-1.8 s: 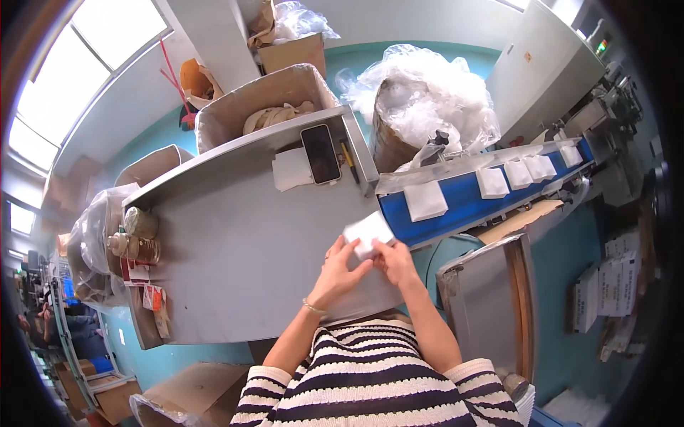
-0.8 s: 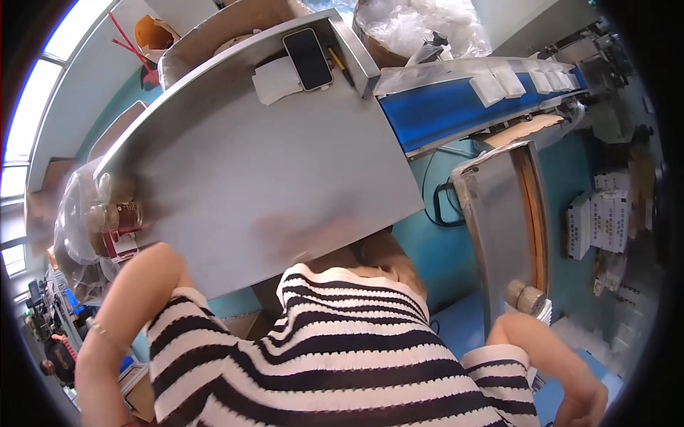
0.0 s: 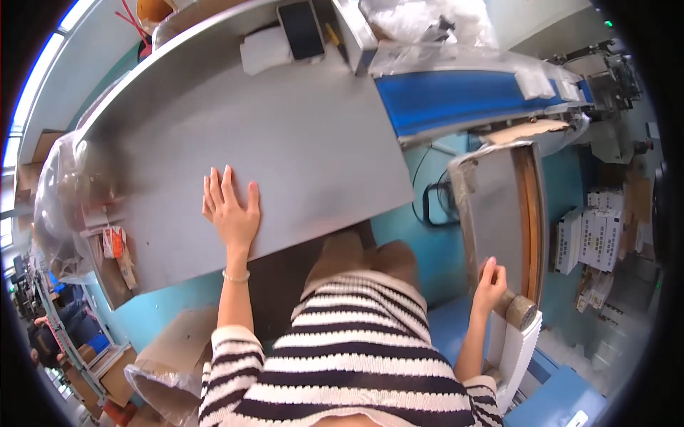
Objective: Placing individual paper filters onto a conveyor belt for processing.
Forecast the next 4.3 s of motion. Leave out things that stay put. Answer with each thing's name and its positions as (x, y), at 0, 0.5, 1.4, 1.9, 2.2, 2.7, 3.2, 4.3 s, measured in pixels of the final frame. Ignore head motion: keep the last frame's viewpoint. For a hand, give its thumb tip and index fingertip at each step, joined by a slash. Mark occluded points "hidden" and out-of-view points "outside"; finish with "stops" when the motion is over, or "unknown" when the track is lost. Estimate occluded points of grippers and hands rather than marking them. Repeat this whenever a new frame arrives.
row of white paper filters: (517, 358) (517, 358) (517, 358) (517, 358) (517, 358) (519, 341) (521, 309) (260, 185)
left hand: (252, 185)/(228, 170) (250, 187)/(226, 170) (236, 171)/(218, 164) (518, 293)/(530, 285) (523, 292)/(525, 282) (527, 296)/(523, 289) (535, 256)/(532, 236) (181, 219)/(173, 214)
right hand: (493, 259)/(486, 271) (492, 262)/(485, 274) (483, 255)/(478, 268) (494, 358)/(497, 363) (497, 367)/(492, 368) (508, 375)/(507, 376) (515, 339)/(515, 337) (352, 146)/(365, 152)

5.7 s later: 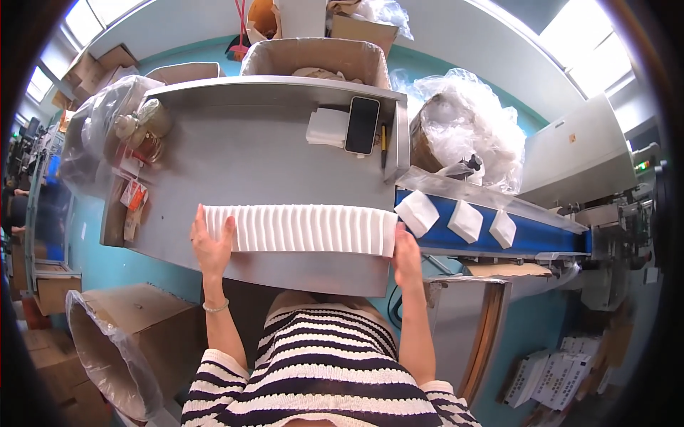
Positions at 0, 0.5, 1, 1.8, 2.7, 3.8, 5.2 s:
row of white paper filters: (299, 228) (295, 228) (298, 228) (302, 227) (300, 226) (303, 227) (320, 219)
left hand: (232, 218)/(199, 205) (230, 219)/(198, 207) (233, 220)/(201, 209) (247, 222)/(213, 207) (256, 222)/(220, 208) (261, 221)/(225, 208) (288, 221)/(253, 200)
right hand: (400, 226)/(391, 229) (382, 225)/(380, 227) (379, 233)/(373, 233) (393, 223)/(387, 229) (368, 229)/(365, 231) (376, 228)/(369, 228) (407, 214)/(398, 218)

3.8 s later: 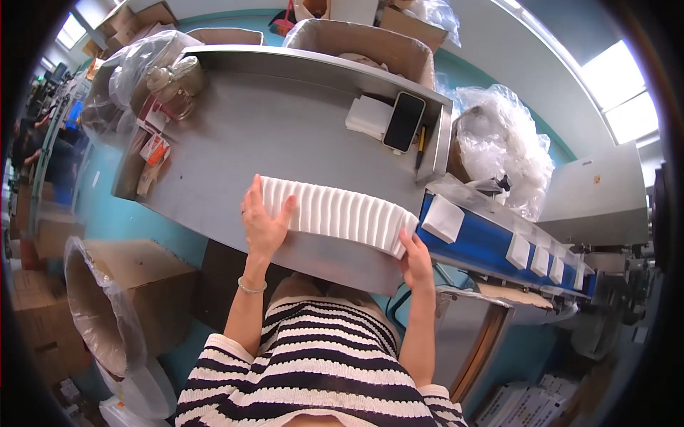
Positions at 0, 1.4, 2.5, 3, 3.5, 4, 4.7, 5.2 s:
row of white paper filters: (337, 213) (358, 207) (364, 216) (361, 216) (363, 215) (363, 216) stops
left hand: (292, 198)/(255, 177) (320, 203)/(286, 175) (333, 217)/(302, 181) (337, 219)/(306, 184) (346, 219)/(309, 183) (355, 221)/(315, 183) (371, 232)/(341, 189) (381, 241)/(360, 195)
right hand: (404, 229)/(396, 227) (435, 221)/(425, 223) (414, 225)/(406, 226) (417, 223)/(405, 226) (426, 223)/(412, 224) (421, 229)/(412, 226) (395, 233)/(386, 230) (393, 231)/(384, 230)

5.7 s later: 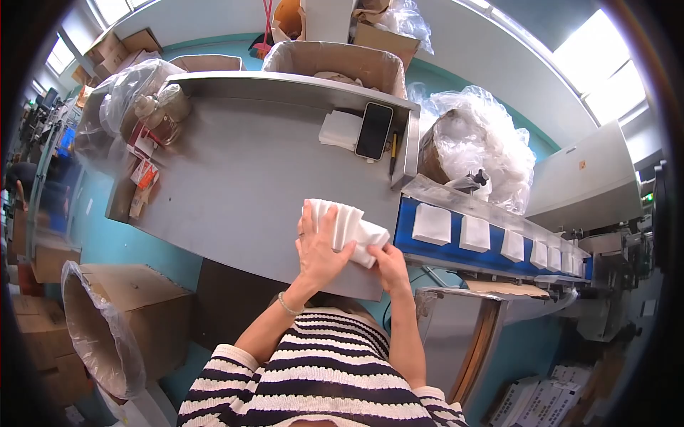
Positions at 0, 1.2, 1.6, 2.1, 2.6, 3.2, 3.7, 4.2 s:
row of white paper filters: (342, 230) (352, 233) (352, 234) (349, 234) (347, 231) (363, 240) (387, 202) (414, 220)
small white paper filter stack: hidden hidden hidden (366, 241) (423, 220) (474, 238) stops
left hand: (353, 243)/(334, 208) (358, 250)/(330, 210) (358, 250)/(322, 209) (357, 247)/(333, 216) (357, 246)/(338, 219) (367, 259)/(356, 226) (379, 221)/(362, 191) (390, 227)/(412, 215)
right hand: (371, 242)/(367, 245) (367, 233)/(361, 233) (365, 241)/(360, 242) (365, 238)/(360, 236) (418, 228)/(404, 227) (381, 235)/(377, 238) (345, 267)/(344, 265) (339, 338)/(338, 338)

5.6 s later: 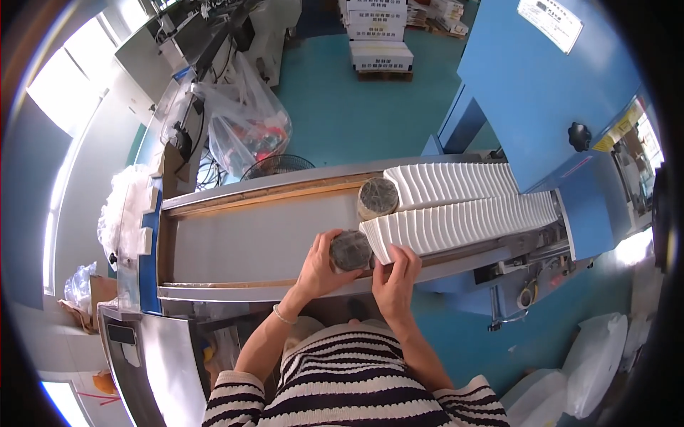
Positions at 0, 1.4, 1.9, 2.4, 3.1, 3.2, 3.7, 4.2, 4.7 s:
small white paper filter stack: (376, 240) (288, 283) (269, 280) (270, 279) (429, 390) (452, 400) (533, 398) (604, 327) (618, 265)
left hand: (359, 273)/(342, 232) (271, 274)/(295, 270) (261, 273)/(284, 270) (260, 270)/(284, 271) (408, 379)/(426, 372) (436, 391)/(452, 383) (533, 396)/(536, 389) (596, 331)/(602, 317) (613, 271)/(615, 256)
right hand: (379, 263)/(389, 249) (305, 272)/(307, 265) (273, 269)/(271, 264) (279, 278)/(270, 273) (475, 406)/(483, 395) (482, 403)/(500, 393) (541, 407)/(545, 405) (606, 340)/(610, 332) (623, 279)/(624, 278)

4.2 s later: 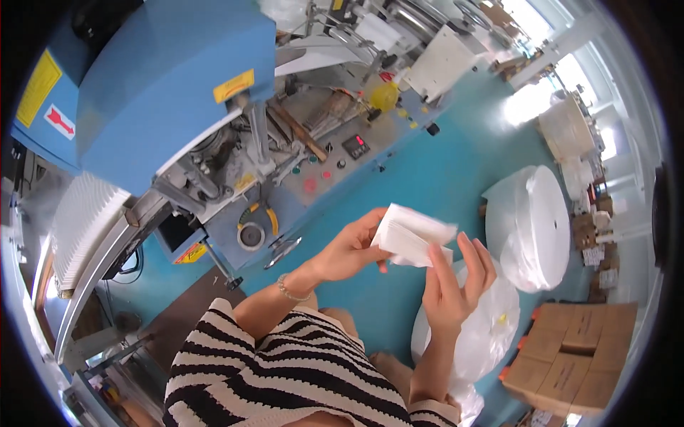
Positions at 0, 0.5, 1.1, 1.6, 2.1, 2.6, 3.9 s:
small white paper filter stack: (414, 236) (414, 107) (443, 44) (412, 28) (386, 25) (401, 35) (395, 178)
left hand: (392, 251)/(405, 215) (406, 122)/(399, 96) (439, 57)/(432, 39) (409, 43)/(401, 27) (387, 41)/(373, 26) (405, 46)/(395, 37) (396, 186)/(382, 180)
right hand: (436, 261)/(432, 246) (446, 124)/(439, 122) (468, 57)/(466, 57) (436, 37)/(437, 35) (413, 29)/(416, 30) (432, 44)/(439, 44) outside

